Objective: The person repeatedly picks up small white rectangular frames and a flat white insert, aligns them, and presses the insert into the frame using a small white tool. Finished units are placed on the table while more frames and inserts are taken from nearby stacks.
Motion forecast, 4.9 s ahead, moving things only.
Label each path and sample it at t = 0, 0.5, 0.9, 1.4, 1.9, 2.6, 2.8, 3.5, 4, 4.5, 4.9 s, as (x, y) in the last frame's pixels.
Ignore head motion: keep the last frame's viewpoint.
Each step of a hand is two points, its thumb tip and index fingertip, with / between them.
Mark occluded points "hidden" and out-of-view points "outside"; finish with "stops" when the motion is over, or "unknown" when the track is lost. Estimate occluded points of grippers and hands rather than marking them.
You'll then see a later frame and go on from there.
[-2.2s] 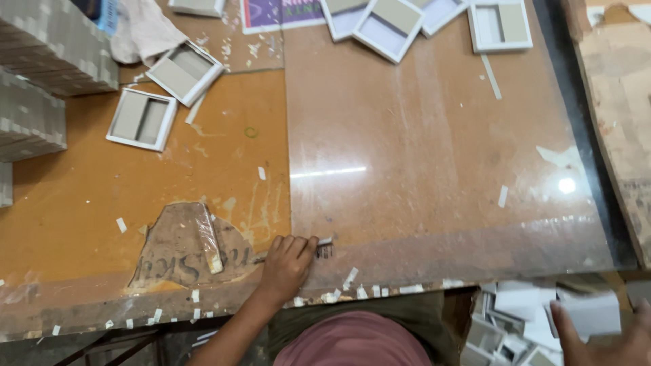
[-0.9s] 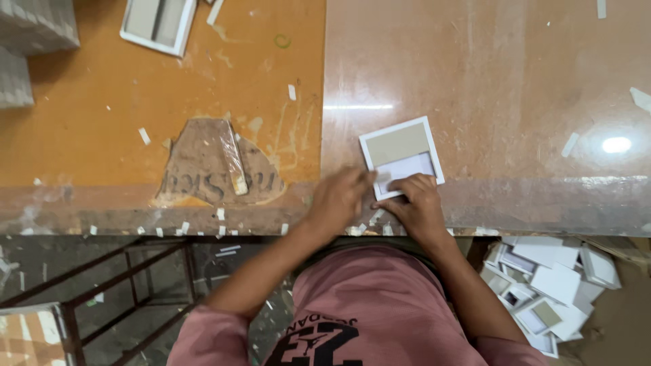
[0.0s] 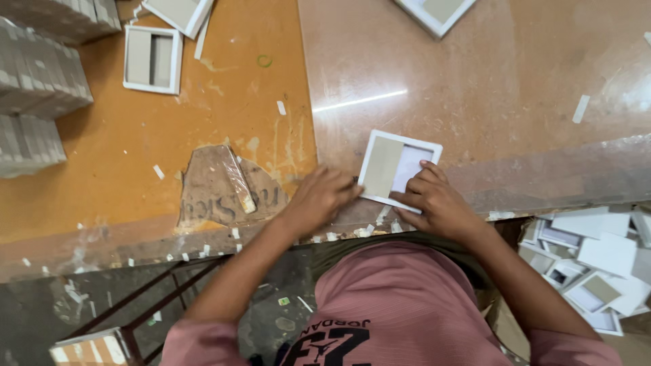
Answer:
flat pale folding stick: (328, 191) (356, 153) (328, 186) (360, 220) (311, 196) (364, 224) (300, 172) (322, 174) (355, 198) (327, 192) (319, 201)
white square box tray with grey insert: (400, 171) (388, 186) (382, 182) (368, 171) (368, 188) (366, 183) (370, 203) (369, 186) (370, 177) (359, 185) (360, 185)
left hand: (353, 194)/(366, 188) (360, 162)/(379, 152) (340, 188)/(346, 164) (367, 215)/(382, 198) (313, 193)/(318, 178) (380, 207)/(386, 196) (332, 161)/(332, 153) (357, 164)/(368, 147) (375, 195)/(371, 183) (352, 179)/(353, 168) (349, 180)/(351, 171)
right hand: (398, 213)/(392, 196) (416, 215)/(408, 177) (404, 224)/(402, 178) (392, 213)/(398, 168) (347, 210)/(361, 157) (393, 242)/(391, 159) (378, 233)/(388, 165) (390, 211)/(397, 168) (382, 223)/(379, 187) (375, 219)/(370, 193) (379, 214)/(370, 194)

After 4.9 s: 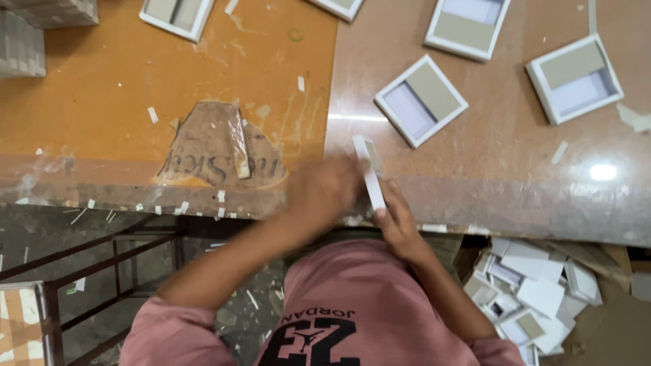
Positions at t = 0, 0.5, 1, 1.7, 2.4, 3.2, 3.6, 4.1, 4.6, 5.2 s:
flat pale folding stick: (334, 181) (357, 207) (330, 152) (310, 167) (331, 218) (295, 205) (302, 199) (349, 115) (333, 139) (337, 184)
white square box tray with grey insert: (370, 175) (360, 170) (374, 167) (350, 177) (347, 167) (475, 213) hidden hidden hidden hidden
white square box tray with grey insert: (420, 101) (420, 101) (420, 101) (420, 101) (420, 101) (420, 101) (420, 101) (415, 123) (410, 157) (413, 146)
left hand: (369, 166)/(372, 157) (377, 198)/(383, 178) (350, 147)/(361, 132) (329, 158)/(330, 137) (349, 208)/(359, 193) (310, 210)/(325, 196) (321, 201)/(328, 186) (375, 105)/(383, 99) (361, 141)/(370, 129) (351, 194)/(373, 186)
right hand: (377, 209)/(369, 189) (379, 204)/(370, 176) (370, 199)/(424, 151) (339, 237)/(383, 162) (347, 215)/(384, 160) (453, 256)/(519, 223) (442, 192)/(477, 159) (376, 171)/(392, 124) (377, 198)/(381, 182) (410, 190)/(389, 176)

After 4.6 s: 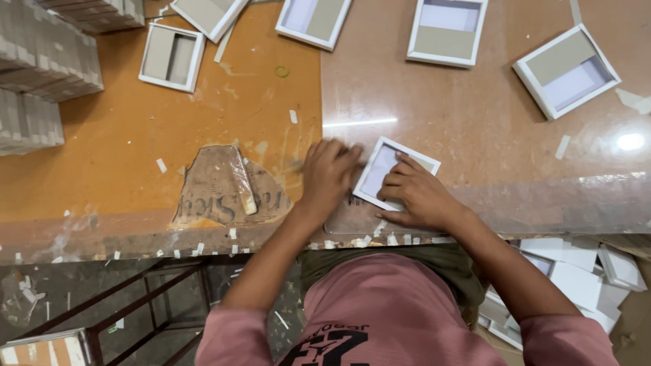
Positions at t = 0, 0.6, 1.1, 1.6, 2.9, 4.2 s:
flat pale folding stick: (329, 165) (338, 207) (339, 181) (338, 206) (311, 190) (342, 186)
white square box tray with grey insert: (397, 178) (403, 164) (398, 182) (388, 177) (412, 155) (386, 187)
left hand: (356, 163)/(362, 150) (354, 215)/(374, 205) (362, 189)/(378, 182) (356, 203)/(363, 185) (315, 181)/(317, 170) (352, 187)/(361, 177)
right hand: (380, 217)/(383, 199) (414, 204)/(391, 192) (412, 215)/(407, 198) (388, 214)/(402, 191) (351, 180)/(385, 154) (397, 218)/(385, 192)

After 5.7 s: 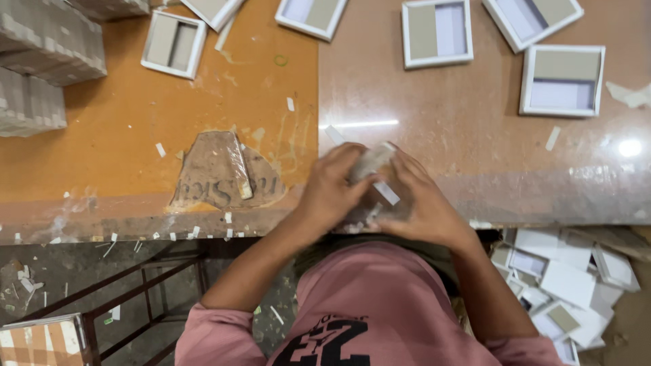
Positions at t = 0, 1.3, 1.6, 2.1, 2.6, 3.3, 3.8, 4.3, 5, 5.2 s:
flat pale folding stick: (356, 175) (371, 190) (289, 126) (364, 156) (386, 154) (341, 180) (341, 174) (351, 160) (357, 216) (338, 181)
white square box tray with grey insert: (374, 173) (366, 163) (389, 168) (396, 164) (392, 166) (586, 265) hidden hidden hidden hidden
larger white box tray with grey insert: (563, 80) (563, 80) (563, 80) (563, 80) (563, 80) (563, 80) (482, 104) (412, 153) (406, 160) (413, 166)
left hand: (383, 177)/(373, 156) (383, 190)/(387, 173) (315, 120)/(319, 104) (386, 162)/(393, 148) (406, 159)/(415, 152) (356, 193)/(369, 182) (354, 174)/(362, 157) (364, 162)/(371, 153) (370, 218)/(381, 207) (342, 179)/(355, 171)
right hand: (379, 211)/(384, 160) (369, 197)/(367, 177) (391, 179)/(409, 156) (381, 202)/(428, 145) (379, 203)/(437, 147) (548, 275)/outside (445, 154)/(460, 137) (388, 207)/(393, 176) (385, 219)/(416, 159) (396, 214)/(409, 164)

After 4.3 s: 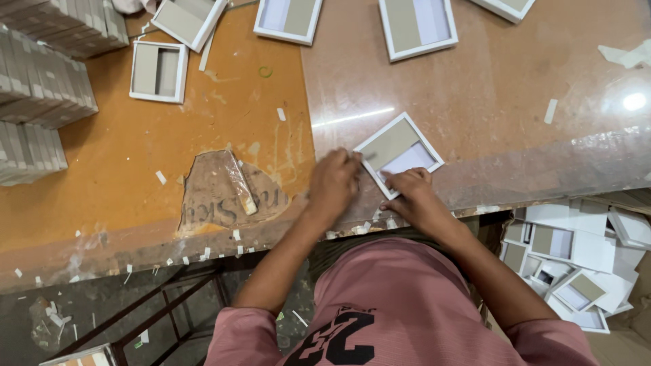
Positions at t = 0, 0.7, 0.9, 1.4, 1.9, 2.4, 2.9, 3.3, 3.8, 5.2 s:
flat pale folding stick: (341, 169) (353, 223) (331, 191) (346, 194) (350, 189) (365, 125) (346, 180) (381, 138) (313, 186) (356, 203)
larger white box tray with grey insert: (399, 156) (392, 164) (401, 169) (399, 172) (414, 164) (409, 166) (402, 172) (395, 188) (395, 190) (388, 185)
left hand: (354, 169)/(360, 159) (366, 224)/(376, 212) (334, 189)/(346, 179) (364, 203)/(372, 187) (360, 188)/(372, 172) (385, 133)/(394, 124) (357, 183)/(370, 176) (392, 156)/(404, 148) (318, 196)/(331, 185) (365, 202)/(372, 185)
right hand: (384, 210)/(385, 179) (382, 222)/(404, 159) (392, 216)/(398, 166) (395, 210)/(394, 171) (389, 195)/(422, 160) (395, 201)/(408, 165) (408, 210)/(401, 170) (414, 225)/(391, 185) (408, 230)/(391, 180) (392, 220)/(386, 196)

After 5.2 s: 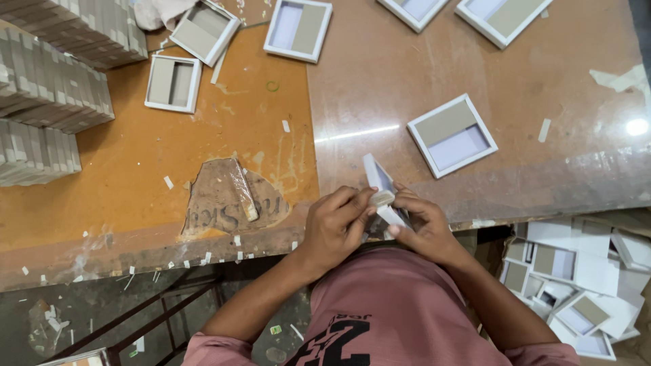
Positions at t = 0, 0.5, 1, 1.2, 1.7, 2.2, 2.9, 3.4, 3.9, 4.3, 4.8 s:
flat pale folding stick: (354, 209) (328, 194) (356, 209) (366, 226) (340, 195) (308, 175) (312, 164) (316, 167) stops
larger white box tray with grey insert: (387, 193) (376, 197) (378, 190) (359, 196) (371, 186) (362, 198) (385, 193) (389, 190) (384, 190) (371, 184) (374, 183)
left hand: (363, 209)/(370, 192) (355, 196)/(371, 173) (361, 204)/(365, 189) (373, 227)/(380, 210) (350, 192)/(352, 175) (321, 173)/(322, 155) (327, 164)/(321, 152) (350, 188)/(353, 181) (341, 192)/(346, 182) (327, 185)/(326, 178) (328, 187)/(327, 179)
right hand: (390, 228)/(384, 204) (387, 226)/(381, 210) (382, 230)/(375, 207) (379, 227)/(368, 209) (379, 232)/(378, 215) (378, 236)/(374, 201) (363, 238)/(362, 201) (361, 219)/(360, 198) (361, 220)/(360, 200) (422, 187)/(427, 168) (429, 181)/(418, 176)

